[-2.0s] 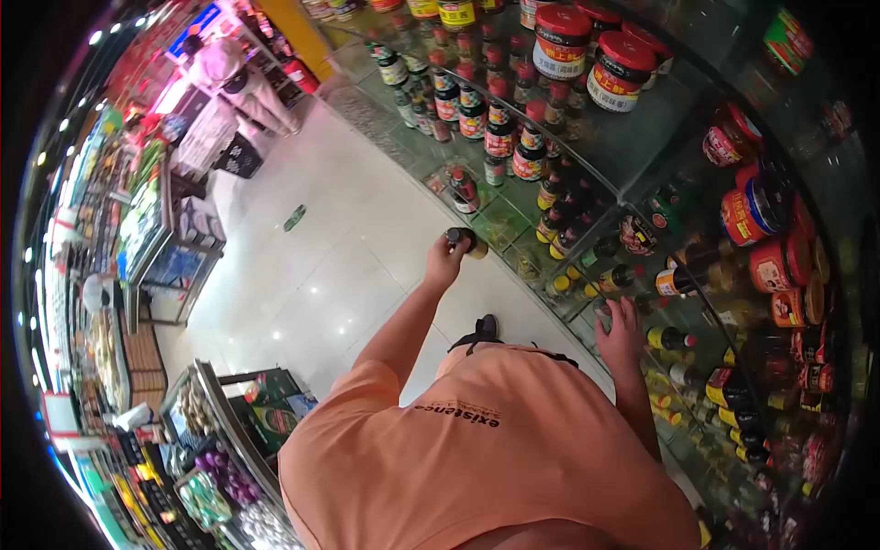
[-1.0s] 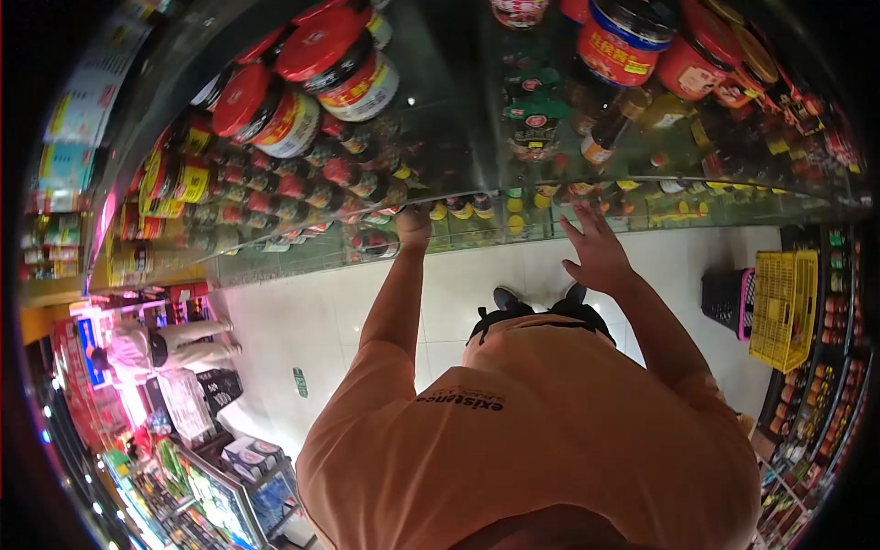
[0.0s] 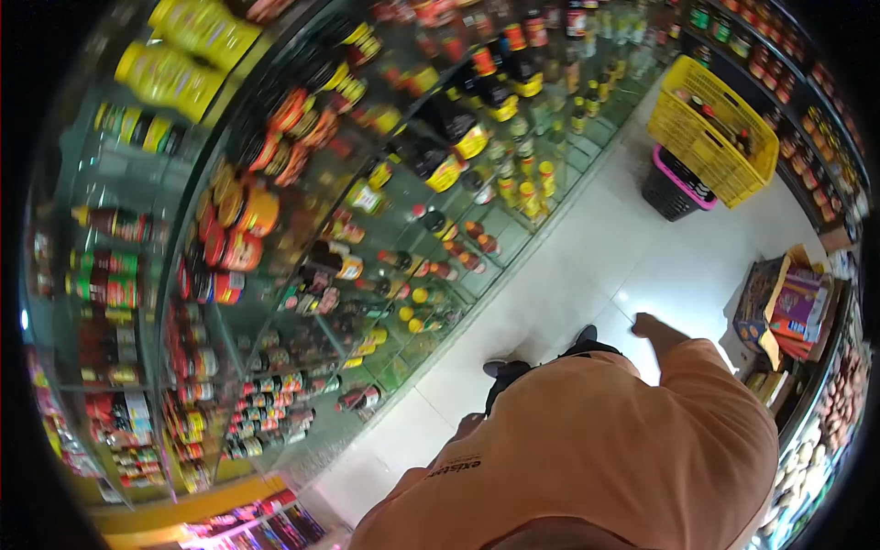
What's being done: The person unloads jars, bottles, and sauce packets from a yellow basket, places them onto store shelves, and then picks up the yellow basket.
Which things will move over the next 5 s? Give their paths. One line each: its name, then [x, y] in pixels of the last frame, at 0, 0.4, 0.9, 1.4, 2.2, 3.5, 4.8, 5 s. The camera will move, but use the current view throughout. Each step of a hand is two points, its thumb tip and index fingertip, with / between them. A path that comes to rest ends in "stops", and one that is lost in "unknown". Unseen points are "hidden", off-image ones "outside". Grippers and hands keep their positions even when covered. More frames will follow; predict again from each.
tall brown sauce bottle with gold cap and orange label: hidden hidden hidden hidden [741, 125] [736, 77] [471, 288] [396, 293]
left hand: [482, 420]/[485, 413] [516, 312]/[516, 313] [561, 282]/[560, 288] [632, 95]/[627, 87] [625, 70]/[603, 43] [654, 62]/[637, 56] [477, 269]/[465, 281] [408, 275]/[393, 292]
right hand: [633, 328]/[638, 330] [724, 325]/[722, 324] [691, 341]/[690, 344] [717, 227]/[715, 228] [736, 131]/[737, 126] [753, 72]/[747, 66] [565, 230]/[556, 234] [538, 223]/[529, 226]

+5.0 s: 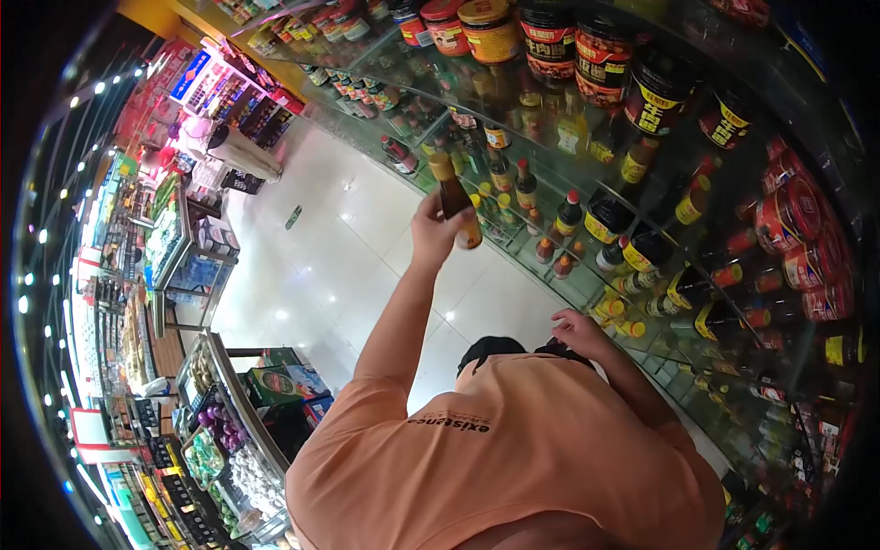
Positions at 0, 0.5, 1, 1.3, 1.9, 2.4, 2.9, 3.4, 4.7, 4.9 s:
tall brown sauce bottle with gold cap and orange label: [455, 201] [468, 123] [480, 125] [480, 126] [481, 134] stops
green and black spouted sauce pouch: hidden hidden hidden hidden hidden hidden hidden [650, 523] [641, 520] [629, 511]
left hand: [471, 211]/[456, 197] [481, 139]/[469, 125] [486, 143]/[478, 126] [487, 142]/[482, 122] [521, 292]/[519, 290] [660, 424]/[664, 422] [731, 445]/[751, 440] [728, 443]/[751, 435] [623, 516]/[622, 514] [607, 510]/[605, 509]
right hand: [553, 331]/[554, 321] [575, 317]/[579, 312] [555, 330]/[561, 326] [559, 364]/[563, 359] [569, 489]/[572, 485] [593, 517]/[593, 515] [651, 533]/[648, 539] [649, 519]/[637, 529] [662, 499]/[668, 498] [655, 489]/[659, 484]

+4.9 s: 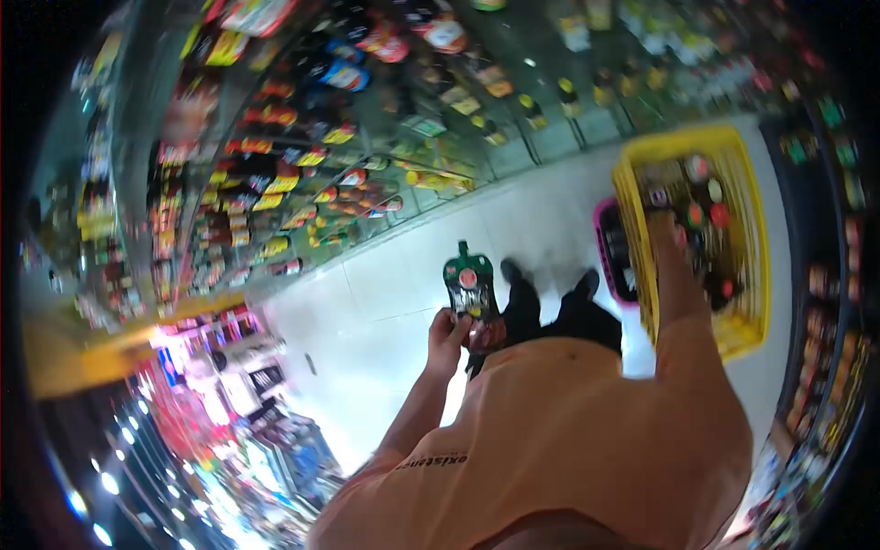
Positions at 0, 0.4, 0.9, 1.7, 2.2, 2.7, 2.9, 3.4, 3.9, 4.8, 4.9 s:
green and black spouted sauce pouch: [473, 296] [431, 309] [342, 325] [269, 319] [228, 287] [214, 241] [215, 247] stops
red sauce bottle with green label and yellow cap: [660, 220] [680, 235] [520, 233] [274, 326] [258, 284] [257, 270] [240, 275] [206, 279] [199, 277] [113, 292] [113, 287]
left hand: [466, 317]/[463, 319] [418, 328]/[421, 318] [330, 339]/[335, 331] [264, 337]/[262, 327] [227, 289]/[222, 290] [217, 246]/[209, 253] [219, 252]/[208, 259] [225, 266]/[216, 265] [214, 291]/[210, 269] [116, 289]/[114, 289] [116, 284]/[115, 284]
right hand: [650, 225]/[650, 216] [671, 231]/[684, 228] [551, 233]/[558, 206] [272, 340]/[273, 330] [256, 294]/[255, 285] [255, 271]/[257, 269] [238, 270]/[239, 269] [199, 266]/[201, 263] [185, 271]/[187, 267] [177, 259]/[169, 255] [176, 260]/[169, 256]

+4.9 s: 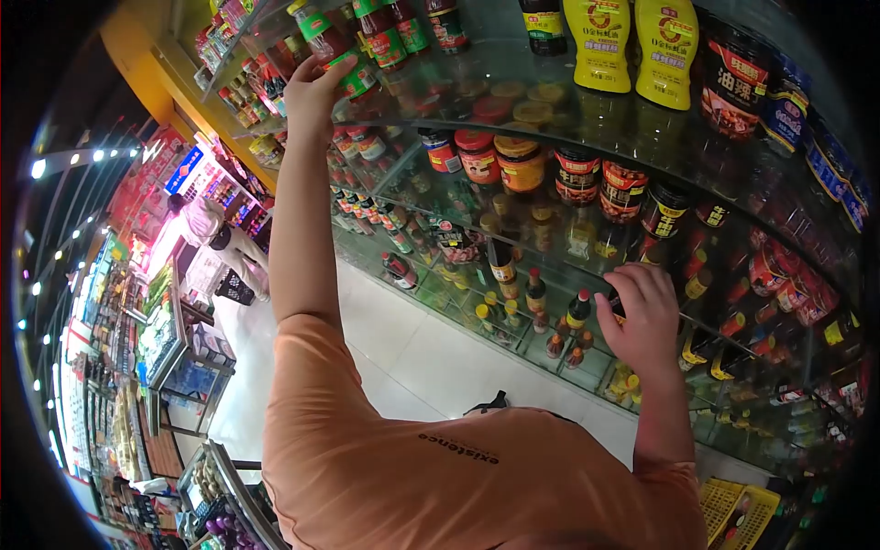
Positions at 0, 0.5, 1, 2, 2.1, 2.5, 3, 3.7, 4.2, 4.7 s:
red sauce bottle with green label and yellow cap: [334, 52] [351, 41] [353, 44] [353, 44] [353, 44] [353, 44] hidden hidden hidden hidden
left hand: [351, 60]/[337, 56] [369, 55]/[338, 53] [330, 89]/[327, 94] [621, 491]/[639, 500] [627, 525]/[664, 537] outside [703, 520]/[708, 514] [747, 529]/[749, 521] [718, 541]/[717, 534] [703, 545]/[707, 538]
right hand: [606, 297]/[614, 279] [608, 301]/[616, 284] [614, 311]/[625, 298] [663, 410]/[673, 406] [677, 442]/[688, 433] [676, 542]/[686, 534] outside [735, 547]/[740, 547] outside [731, 546]/[737, 538]

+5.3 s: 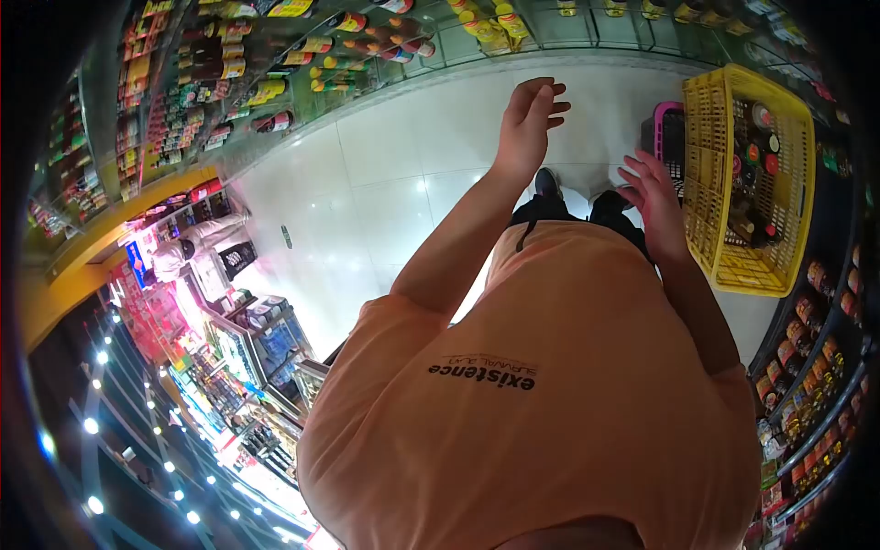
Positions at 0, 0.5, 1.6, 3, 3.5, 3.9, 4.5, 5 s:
left hand: [550, 90]/[553, 83] [468, 125]/[453, 100] [492, 202]/[502, 177] [651, 270]/[651, 260] [670, 263]/[679, 244] [638, 275]/[645, 251] [615, 243]/[614, 236] [602, 215]/[602, 209]
right hand: [640, 169]/[637, 150] [506, 169]/[504, 118] [633, 225]/[633, 207] [732, 282]/[728, 275] [717, 288]/[714, 270] [715, 277]/[714, 255] [727, 273]/[725, 265] [713, 238]/[711, 240]

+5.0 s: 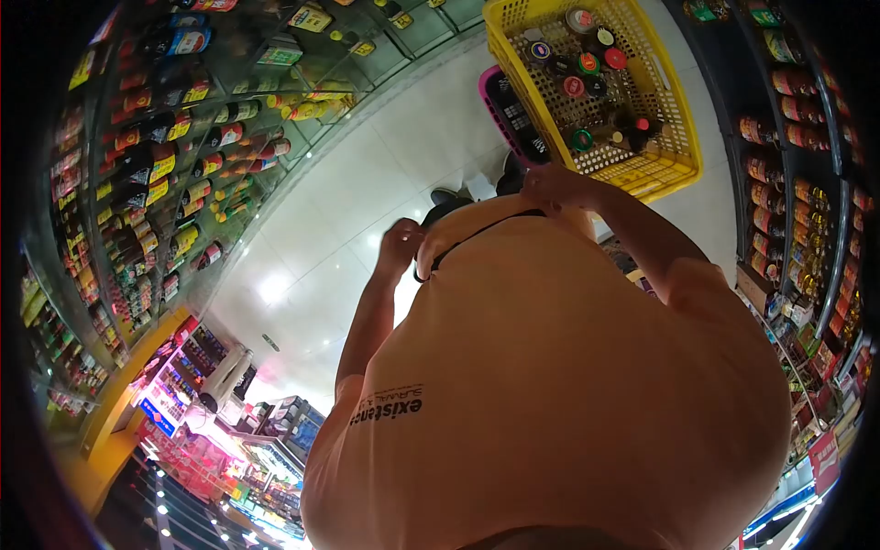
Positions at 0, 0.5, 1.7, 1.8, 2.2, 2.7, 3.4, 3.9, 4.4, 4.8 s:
yellow oil bottle with gold cap: [616, 137] [609, 131] [334, 222] [293, 274] [249, 371] [204, 331] [122, 261] [112, 230] [123, 226] [122, 225]
left hand: [414, 234]/[416, 228] [406, 313]/[406, 311] [350, 290]/[346, 282] [326, 306]/[316, 293] [286, 358]/[256, 338] [228, 319]/[222, 315] [136, 237]/[131, 244] [133, 208]/[121, 220] [136, 210]/[128, 226] [230, 205]/[228, 201]
right hand: [526, 189]/[531, 191] [604, 133]/[626, 125] [383, 196]/[375, 176] [321, 238]/[309, 224] [252, 344]/[251, 338] [206, 305]/[207, 297] [221, 223]/[225, 216] [229, 238]/[232, 232] [270, 248]/[276, 242] [328, 260]/[336, 254]

